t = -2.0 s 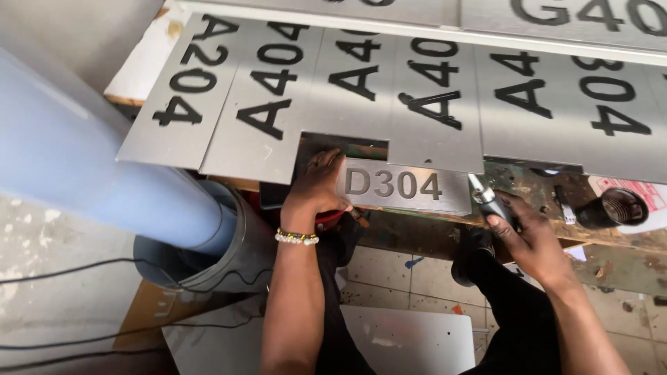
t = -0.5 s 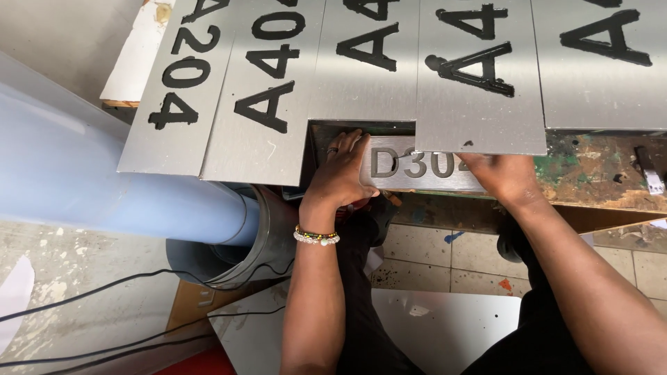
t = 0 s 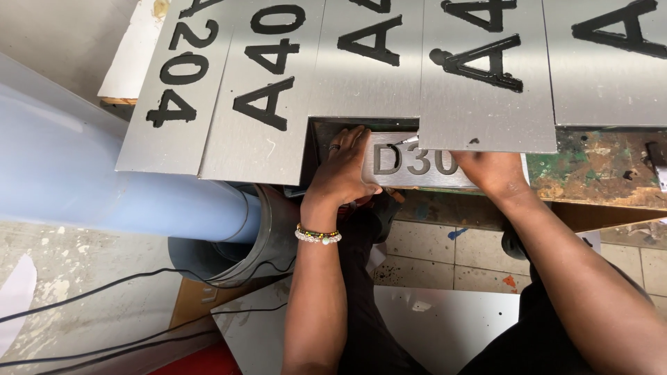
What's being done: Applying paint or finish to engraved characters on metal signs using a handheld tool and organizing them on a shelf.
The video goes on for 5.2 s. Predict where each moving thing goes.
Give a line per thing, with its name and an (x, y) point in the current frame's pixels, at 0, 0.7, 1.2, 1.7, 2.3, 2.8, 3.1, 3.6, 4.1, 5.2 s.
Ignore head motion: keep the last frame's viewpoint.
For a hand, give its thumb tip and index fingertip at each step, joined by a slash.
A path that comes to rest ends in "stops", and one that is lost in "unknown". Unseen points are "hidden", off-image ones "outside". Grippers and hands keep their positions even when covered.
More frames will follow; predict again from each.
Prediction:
black paint squeeze bottle with white nozzle: hidden (425, 157) (434, 162) (444, 162) hidden hidden hidden hidden hidden (469, 164)
right hand: (448, 152)/(459, 150) (433, 162)/(446, 171) (427, 159)/(454, 191) (447, 162)/(469, 185) (448, 158)/(463, 152) (459, 145)/(471, 132) (465, 138)/(474, 128) (487, 150)/(493, 144) (485, 155)/(483, 145) (465, 160)/(507, 184)

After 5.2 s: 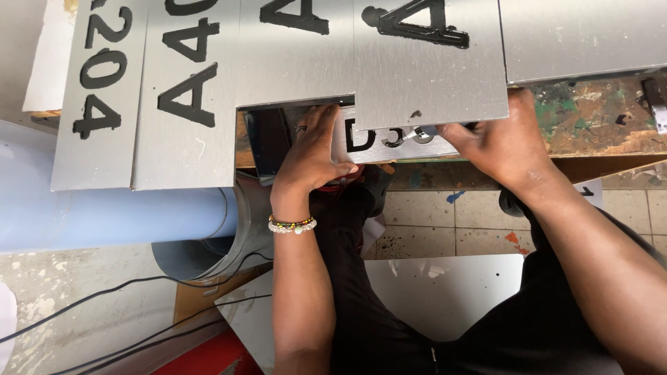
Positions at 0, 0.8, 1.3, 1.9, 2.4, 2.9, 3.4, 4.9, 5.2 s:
black paint squeeze bottle with white nozzle: (446, 129) (485, 111) (513, 98) (507, 94) (514, 94) (513, 103) (500, 121) (537, 94) (543, 91)
right hand: (443, 124)/(488, 146) (457, 122)/(489, 129) (480, 96)/(529, 122) (477, 102)/(526, 129) (495, 97)/(537, 128) (492, 118)/(530, 132) (482, 126)/(512, 121) (515, 89)/(537, 68) (527, 85)/(554, 47)

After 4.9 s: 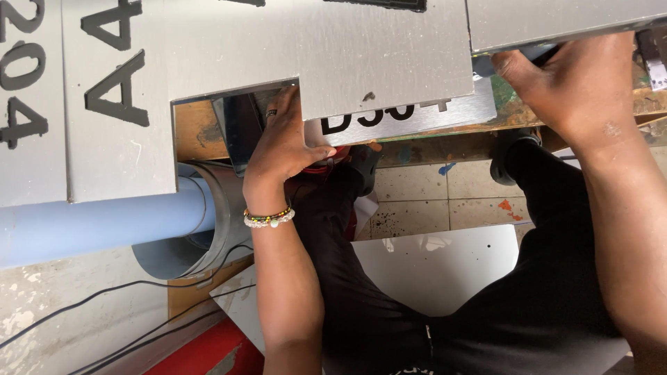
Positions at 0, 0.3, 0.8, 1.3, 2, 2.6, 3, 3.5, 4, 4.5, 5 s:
black paint squeeze bottle with white nozzle: (526, 55) (533, 51) (535, 51) (540, 62) (543, 63) (517, 63) (553, 58) (567, 54) (574, 52) (551, 47) (553, 43)
right hand: (502, 51)/(526, 25) (516, 46)/outside (523, 49)/(548, 23) (500, 54)/(568, 101) (507, 57)/(564, 104) (477, 59)/(503, 85) (514, 48)/(555, 95) (532, 41)/(551, 85) (570, 33)/(576, 62) (538, 33)/(548, 62) (513, 40)/(510, 59)

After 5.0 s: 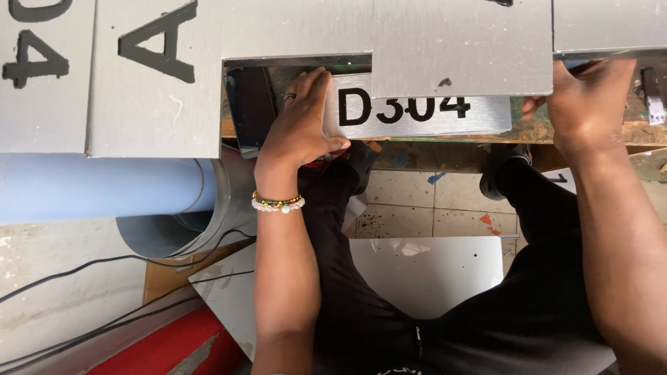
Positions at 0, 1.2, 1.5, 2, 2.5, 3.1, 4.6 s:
metal sign engraved D304: (416, 107) (417, 106) (416, 106) (417, 106) (416, 105) (414, 105) (412, 134)
black paint squeeze bottle with white nozzle: (575, 66) hidden hidden hidden (536, 93) (598, 94) (572, 95)
left hand: (345, 144)/(327, 73) (345, 146)/(327, 74) (346, 147)/(327, 74) (346, 147)/(328, 74) (347, 146)/(327, 73) (340, 147)/(333, 80) (329, 192)/(328, 121)
right hand: (538, 58)/(533, 76) (518, 105)/(514, 105) (515, 100)/(517, 103) (514, 90)/(512, 107) (504, 81)/(510, 109) (590, 104)/(592, 81) (578, 127)/(604, 109)

